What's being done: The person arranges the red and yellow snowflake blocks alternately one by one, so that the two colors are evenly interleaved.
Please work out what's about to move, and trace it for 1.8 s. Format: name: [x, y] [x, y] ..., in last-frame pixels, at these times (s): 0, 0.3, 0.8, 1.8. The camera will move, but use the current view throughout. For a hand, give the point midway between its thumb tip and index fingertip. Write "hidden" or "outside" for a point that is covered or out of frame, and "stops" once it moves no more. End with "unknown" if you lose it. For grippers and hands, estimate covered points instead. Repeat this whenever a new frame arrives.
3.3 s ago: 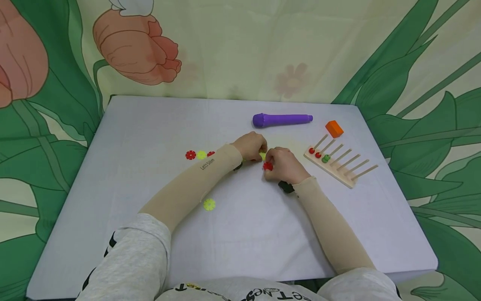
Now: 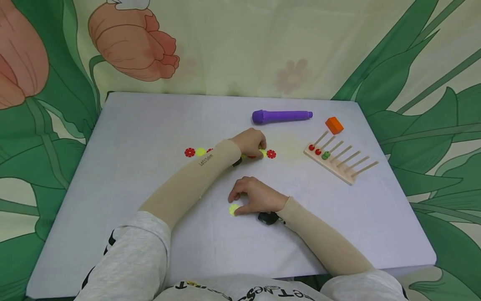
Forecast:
yellow snowflake block: [234, 209] [234, 210] [235, 210] [274, 165]
right hand: [234, 209] [236, 214] [236, 213] [275, 166]

